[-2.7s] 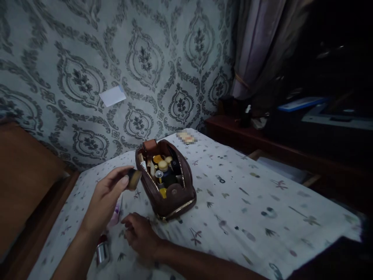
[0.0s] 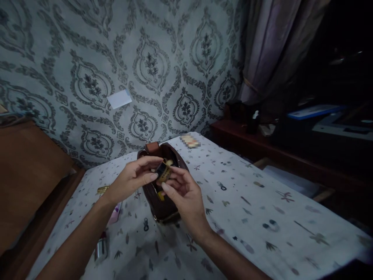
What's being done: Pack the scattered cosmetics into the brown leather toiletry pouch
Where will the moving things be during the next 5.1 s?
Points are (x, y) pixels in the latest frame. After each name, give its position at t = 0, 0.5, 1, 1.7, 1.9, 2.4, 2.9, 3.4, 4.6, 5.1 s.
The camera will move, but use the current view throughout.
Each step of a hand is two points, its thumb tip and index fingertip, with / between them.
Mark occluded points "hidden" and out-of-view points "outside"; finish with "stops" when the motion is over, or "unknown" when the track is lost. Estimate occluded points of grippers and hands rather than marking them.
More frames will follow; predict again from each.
left hand: (158, 173)/(163, 160) (160, 173)/(165, 160) (161, 171)/(166, 160) (162, 171)/(167, 161) (162, 172)/(168, 161) (158, 168)/(162, 158) (161, 171)/(164, 164) (163, 172)/(169, 164) (167, 176)/(171, 167) (168, 180)/(170, 171)
right hand: (162, 183)/(168, 168) (163, 181)/(170, 169) (163, 182)/(170, 169) (165, 183)/(171, 167) (165, 183)/(171, 168) (162, 202)/(157, 196) (134, 260)/(127, 253) (138, 268)/(132, 261) (138, 268)/(136, 264) (139, 268)/(138, 263)

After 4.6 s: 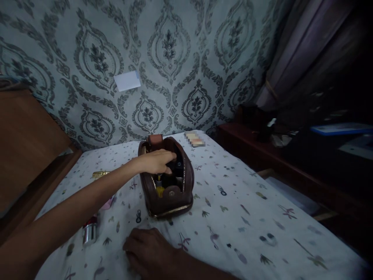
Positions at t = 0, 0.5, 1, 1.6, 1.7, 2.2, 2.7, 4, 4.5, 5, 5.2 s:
left hand: (169, 172)/(174, 163) (169, 176)/(172, 167) (169, 176)/(171, 168) (168, 178)/(174, 164) (169, 178)/(174, 165) (167, 177)/(173, 166) (168, 178)/(172, 167) (163, 162)/(170, 160) (113, 170)/(118, 167) (109, 202)/(105, 199) (109, 196)/(105, 194)
right hand: (127, 258)/(125, 253) (128, 258)/(127, 253) (127, 259)/(127, 253) (127, 258)/(127, 252) (127, 258)/(126, 252) (141, 224)/(134, 217) (151, 219)/(141, 203) (152, 217)/(141, 206) (147, 218)/(136, 208) (142, 223)/(131, 222) (138, 230)/(126, 232)

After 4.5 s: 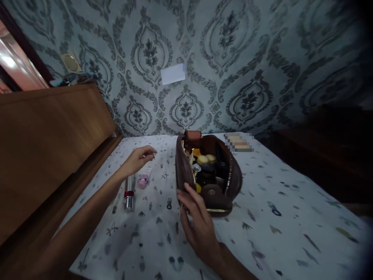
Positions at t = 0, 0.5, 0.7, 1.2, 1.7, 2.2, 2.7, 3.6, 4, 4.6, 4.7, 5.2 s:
small gold bottle: (138, 158) (138, 158) (138, 158) (142, 159) (152, 166) (156, 176) (157, 177) (163, 165) (168, 159) (191, 139) (197, 138) (206, 139)
left hand: (154, 156)/(157, 155) (145, 183)/(141, 180) (145, 179)/(142, 176) (146, 160)/(144, 159) (151, 159)/(154, 156) (157, 167)/(158, 165) (156, 164)/(157, 166) (165, 153)/(162, 155) (171, 147)/(167, 148) (197, 126)/(188, 127) (204, 126)/(193, 127) (207, 134)/(204, 133)
right hand: (184, 208)/(176, 195) (177, 211)/(167, 206) (172, 215)/(161, 213) (148, 195)/(147, 193) (157, 184)/(154, 183) (158, 183)/(155, 186) (160, 180)/(155, 186) (167, 177)/(155, 184) stops

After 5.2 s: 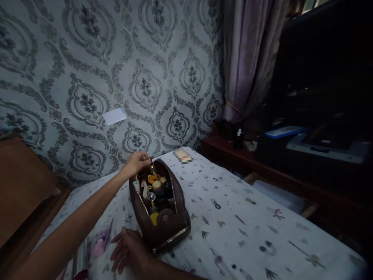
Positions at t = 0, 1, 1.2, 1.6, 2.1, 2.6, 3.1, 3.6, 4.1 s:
small gold bottle: (152, 166) (155, 170) (155, 171) (156, 171) (157, 171) (158, 171) stops
left hand: (150, 162)/(149, 162) (156, 166)/(153, 165) (155, 166)/(152, 165) (156, 169)/(154, 167) (158, 170)/(155, 169) (158, 167)/(156, 168) (160, 167)/(157, 168) (160, 169)/(158, 169) (142, 157)/(144, 157)
right hand: (124, 221)/(112, 240) (122, 222)/(110, 242) (122, 222)/(110, 242) (120, 221)/(111, 243) (119, 223)/(111, 244) (121, 224)/(110, 244) (120, 223)/(111, 244) (121, 225)/(111, 245) (119, 227)/(110, 243)

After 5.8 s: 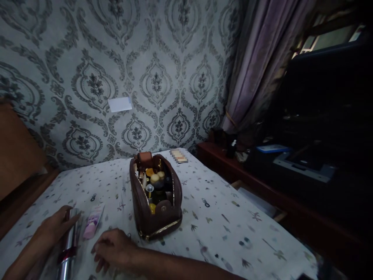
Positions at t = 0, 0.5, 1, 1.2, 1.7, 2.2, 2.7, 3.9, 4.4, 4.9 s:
silver bottle with red band: (69, 241) (79, 223) (83, 221) (83, 217) (81, 218) (86, 224) (91, 222) (89, 228) (91, 238) (95, 242)
left hand: (80, 211)/(73, 214) (83, 200)/(80, 204) (79, 206)/(78, 204) (75, 207)/(74, 206) (76, 216)/(72, 215) (81, 237)/(87, 225) (87, 235)/(97, 228) (93, 239)/(94, 230) (89, 207)/(93, 207) (95, 207)/(96, 206)
right hand: (89, 248)/(93, 254) (103, 225)/(95, 234) (105, 224)/(102, 221) (109, 217)/(105, 216) (109, 215)/(112, 214) (107, 215)/(110, 210) (105, 217)/(109, 207) (100, 221)/(100, 218) (105, 220)/(101, 225) (109, 217)/(99, 226)

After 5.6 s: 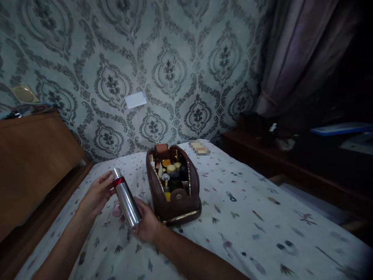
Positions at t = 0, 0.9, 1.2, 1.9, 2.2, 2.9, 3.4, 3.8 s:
silver bottle with red band: (126, 198) (136, 165) (140, 153) (152, 149) (160, 158) (173, 171) (159, 150) (168, 158)
left hand: (117, 176)/(117, 172) (123, 142)/(121, 142) (122, 138)/(116, 136) (154, 157)/(147, 143) (160, 162)/(162, 151) (172, 177)/(178, 176) (158, 153)/(158, 144) (174, 176)/(179, 175)

